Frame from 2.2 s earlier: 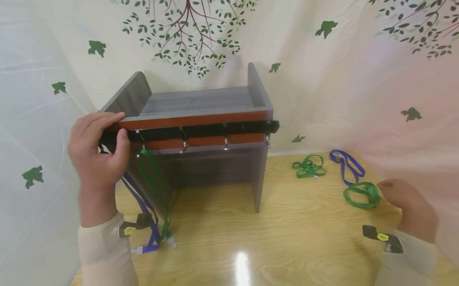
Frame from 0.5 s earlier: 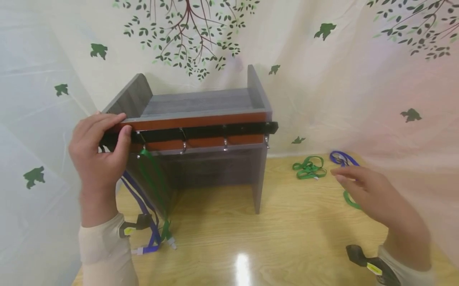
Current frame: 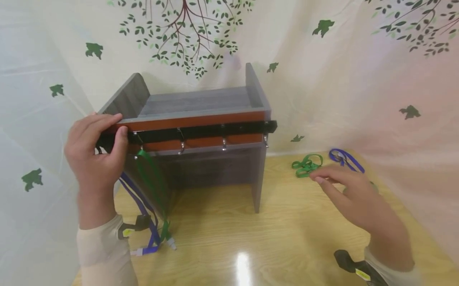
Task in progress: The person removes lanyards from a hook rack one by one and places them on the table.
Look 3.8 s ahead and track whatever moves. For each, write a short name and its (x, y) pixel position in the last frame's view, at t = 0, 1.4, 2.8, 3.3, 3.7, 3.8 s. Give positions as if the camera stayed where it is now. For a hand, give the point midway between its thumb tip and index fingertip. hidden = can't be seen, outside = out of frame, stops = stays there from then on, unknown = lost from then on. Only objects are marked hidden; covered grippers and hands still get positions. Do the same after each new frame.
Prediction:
green lanyard: (156, 192) (156, 192) (156, 192) (156, 192) (148, 179) (149, 179)
right hand: (313, 179) (228, 226) (164, 197) (149, 198) (150, 193) (150, 192)

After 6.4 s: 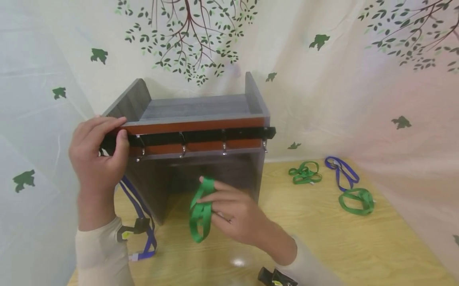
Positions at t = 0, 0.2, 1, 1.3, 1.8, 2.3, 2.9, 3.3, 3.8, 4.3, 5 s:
green lanyard: (202, 210) (211, 215) hidden hidden hidden (326, 168) (321, 178) (315, 183) (309, 191) stops
right hand: (205, 212) (213, 214) (255, 202) (273, 196) (305, 177) (331, 165) (327, 172) (323, 179) (316, 192) (320, 199) (326, 194)

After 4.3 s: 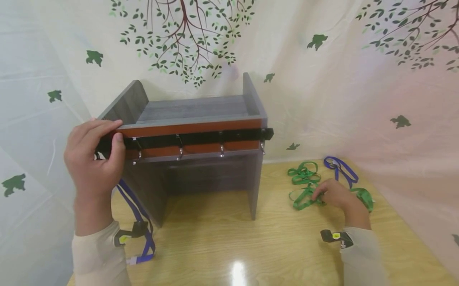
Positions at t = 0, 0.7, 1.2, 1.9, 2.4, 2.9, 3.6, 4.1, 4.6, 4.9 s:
left hand: (120, 126) (121, 126) (120, 126) (121, 126) (121, 124) (121, 124) (120, 126) (121, 126) (112, 125) (109, 128)
right hand: (319, 200) (325, 194) (316, 184) (312, 184) (300, 185) (286, 192) (269, 204) (259, 210) (248, 217) (240, 223)

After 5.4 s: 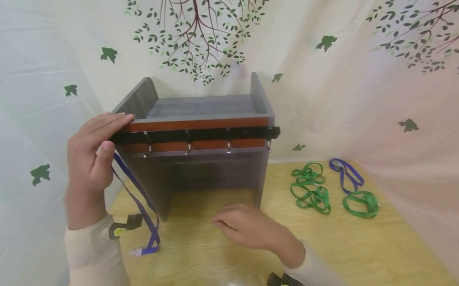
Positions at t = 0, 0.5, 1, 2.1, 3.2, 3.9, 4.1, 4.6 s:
blue lanyard: (144, 207) (144, 207) (144, 207) (140, 206) (144, 196) (156, 195) (160, 197) (179, 201)
left hand: (125, 128) (121, 131) (122, 132) (118, 129) (117, 126) (124, 116) stops
right hand: (213, 226) (165, 211) (139, 193) (120, 178) (134, 170) (153, 175) (157, 176) (177, 175)

